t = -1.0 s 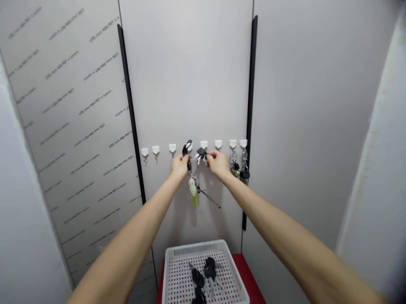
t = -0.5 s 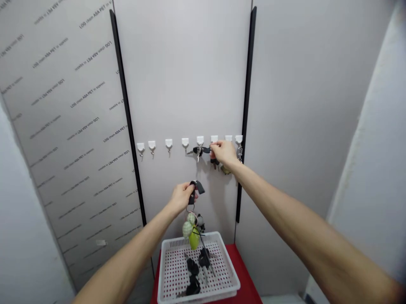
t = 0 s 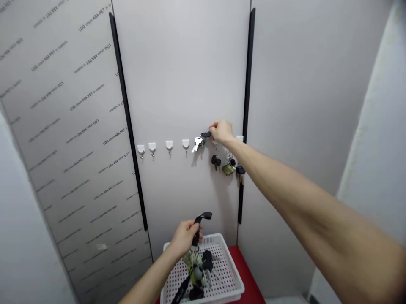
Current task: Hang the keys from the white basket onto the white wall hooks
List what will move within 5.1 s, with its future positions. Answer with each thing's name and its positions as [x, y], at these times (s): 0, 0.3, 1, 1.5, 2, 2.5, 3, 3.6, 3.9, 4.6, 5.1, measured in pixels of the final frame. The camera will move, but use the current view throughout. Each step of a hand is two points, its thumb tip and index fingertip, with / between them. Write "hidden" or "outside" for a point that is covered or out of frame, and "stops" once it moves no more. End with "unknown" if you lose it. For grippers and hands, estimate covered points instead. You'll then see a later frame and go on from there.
keys with green fob and black strap: [195, 262] [191, 265] [188, 268] [182, 271] stops
bunch of black-headed silver keys: [200, 141] [209, 147] [216, 259] hidden hidden hidden hidden hidden hidden hidden hidden
small bunch of black keys: [216, 161] [216, 161] [216, 161] [219, 160] [232, 152] [242, 154] [258, 118] [217, 242] hidden hidden hidden
keys with brass ornament: [229, 167] [229, 167] [229, 167] [232, 166] [243, 161] [241, 164] [234, 204] [223, 265] [214, 274] stops
dark keys with metal clip: [240, 171] [240, 171] [240, 171] [240, 171] [240, 171] hidden hidden [223, 245] [215, 261] [215, 261] [216, 249]
left hand: [200, 222]/[201, 228] [198, 228]/[199, 236] [183, 244]/[185, 246] [218, 163]/[218, 165] [227, 152]/[229, 157] [238, 154]/[241, 159] [252, 121]/[255, 125] [218, 236]/[220, 242] [206, 256]/[208, 250] [194, 171]/[202, 195] [206, 263]/[208, 261]
right hand: [209, 130]/[206, 131] [209, 138]/[205, 139] [222, 235]/[216, 238] [235, 161]/[233, 157] [244, 141]/[241, 140] [243, 162]/[242, 162] unknown

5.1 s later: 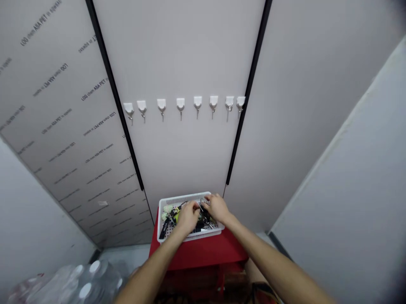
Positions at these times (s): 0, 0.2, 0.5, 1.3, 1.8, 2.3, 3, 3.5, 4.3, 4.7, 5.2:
dark keys with metal clip: [206, 200] [207, 197] [208, 193] [215, 194] [235, 144] [239, 129] [235, 135] stops
left hand: [197, 211]/[198, 210] [199, 218]/[201, 216] [199, 210]/[198, 204] [214, 179]/[217, 175] [237, 149]/[235, 143] [234, 140]/[235, 132] [194, 217]/[197, 211] [196, 218]/[198, 211] [200, 221]/[202, 213] [204, 221]/[208, 222] [199, 219]/[202, 215]
right hand: [202, 204]/[204, 202] [203, 202]/[203, 206] [210, 186]/[209, 192] [218, 183]/[215, 186] [241, 126]/[243, 125] [242, 111]/[243, 111] [201, 216]/[197, 206] [203, 216]/[197, 214] [203, 196]/[204, 198] [205, 202]/[207, 206] [206, 222]/[203, 218]

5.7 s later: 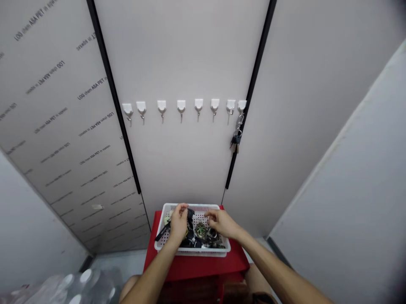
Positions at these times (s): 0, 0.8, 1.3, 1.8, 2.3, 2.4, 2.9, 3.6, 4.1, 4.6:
small bunch of black keys: [189, 215] [198, 207] [199, 209] [206, 199] [209, 188] [209, 182] [228, 126] stops
keys with brass ornament: [201, 231] [201, 231] [201, 231] [201, 231] [201, 231] [201, 231] [201, 231] [201, 231] [211, 226] [212, 200]
left hand: [187, 209]/[189, 206] [201, 211]/[199, 205] [200, 211]/[201, 207] [205, 194]/[214, 193] [202, 180]/[209, 177] [201, 179]/[208, 176] [226, 143]/[228, 124] [202, 222]/[207, 213] [201, 220]/[202, 221] [202, 208]/[201, 208]
right hand: [210, 220]/[203, 217] [205, 205]/[204, 207] [207, 209]/[203, 208] [210, 196]/[210, 196] [212, 183]/[213, 187] [214, 177]/[214, 181] [236, 115]/[235, 117] [216, 215]/[210, 211] [214, 213]/[210, 215] [213, 186]/[213, 187]

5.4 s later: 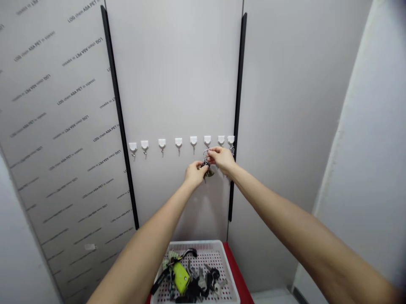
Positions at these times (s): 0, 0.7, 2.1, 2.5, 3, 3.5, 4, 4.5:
keys with green fob and black strap: [179, 275] [179, 275] [179, 275] [179, 275] [179, 265] [180, 266] [192, 205] [195, 190]
left hand: [207, 167]/[206, 166] [204, 171]/[200, 166] [187, 262]/[193, 253] [192, 270]/[195, 267] [179, 255]/[180, 247] [178, 248]/[180, 247] [194, 189]/[189, 187] [198, 175]/[195, 172]
right hand: [209, 153]/[208, 152] [212, 153]/[209, 150] [208, 277]/[201, 268] [205, 271]/[200, 271] [194, 251]/[191, 252] [182, 232]/[185, 233] [188, 169]/[191, 166] [192, 158]/[193, 156]

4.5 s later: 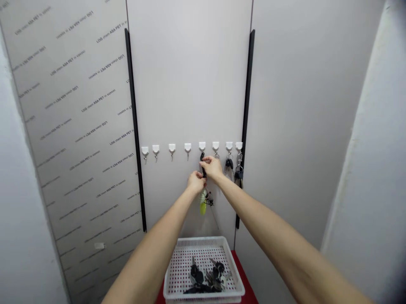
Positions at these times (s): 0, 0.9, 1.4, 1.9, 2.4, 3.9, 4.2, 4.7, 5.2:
bunch of black-headed silver keys: hidden hidden hidden [206, 258] [194, 257] [186, 161] [187, 163] stops
left hand: [206, 179]/[203, 177] [191, 284]/[195, 274] [191, 277]/[194, 281] [196, 277]/[199, 272] [191, 259]/[191, 256] [186, 167]/[187, 165] [185, 170]/[186, 166] [191, 277]/[195, 265] [187, 280]/[195, 267]
right hand: [201, 162]/[201, 161] [204, 283]/[200, 276] [203, 292]/[200, 284] [203, 250]/[204, 257] [199, 247]/[200, 255] [189, 158]/[188, 159] [190, 159]/[188, 161] [199, 273]/[195, 269] [199, 276]/[195, 273]

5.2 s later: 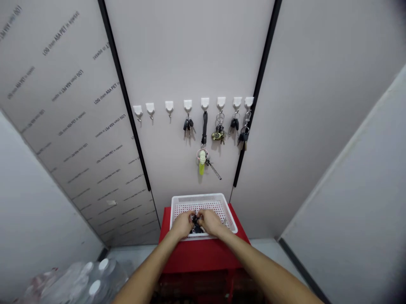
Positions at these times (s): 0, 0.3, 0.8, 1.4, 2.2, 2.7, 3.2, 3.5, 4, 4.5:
round-headed black keys: [195, 220] [194, 210] [185, 185] [167, 119] [171, 126] stops
pair of black keys: [193, 230] [193, 230] [193, 230] [193, 230] [193, 230] [191, 219] [186, 206] [182, 196] [155, 139] [155, 132]
left hand: [190, 224]/[197, 215] [195, 218]/[198, 201] [187, 186]/[189, 184] [167, 123]/[170, 123] [187, 221]/[191, 215] [191, 217]/[192, 216] [186, 201]/[186, 199] [182, 192]/[181, 188] [152, 132]/[156, 134] [151, 138]/[152, 136]
right hand: [200, 221]/[197, 220] [196, 209]/[195, 211] [186, 180]/[188, 183] [169, 113]/[168, 113] [198, 223]/[196, 220] [198, 228]/[196, 224] [190, 206]/[189, 207] [183, 188]/[184, 190] [152, 125]/[151, 127] [157, 126]/[154, 124]

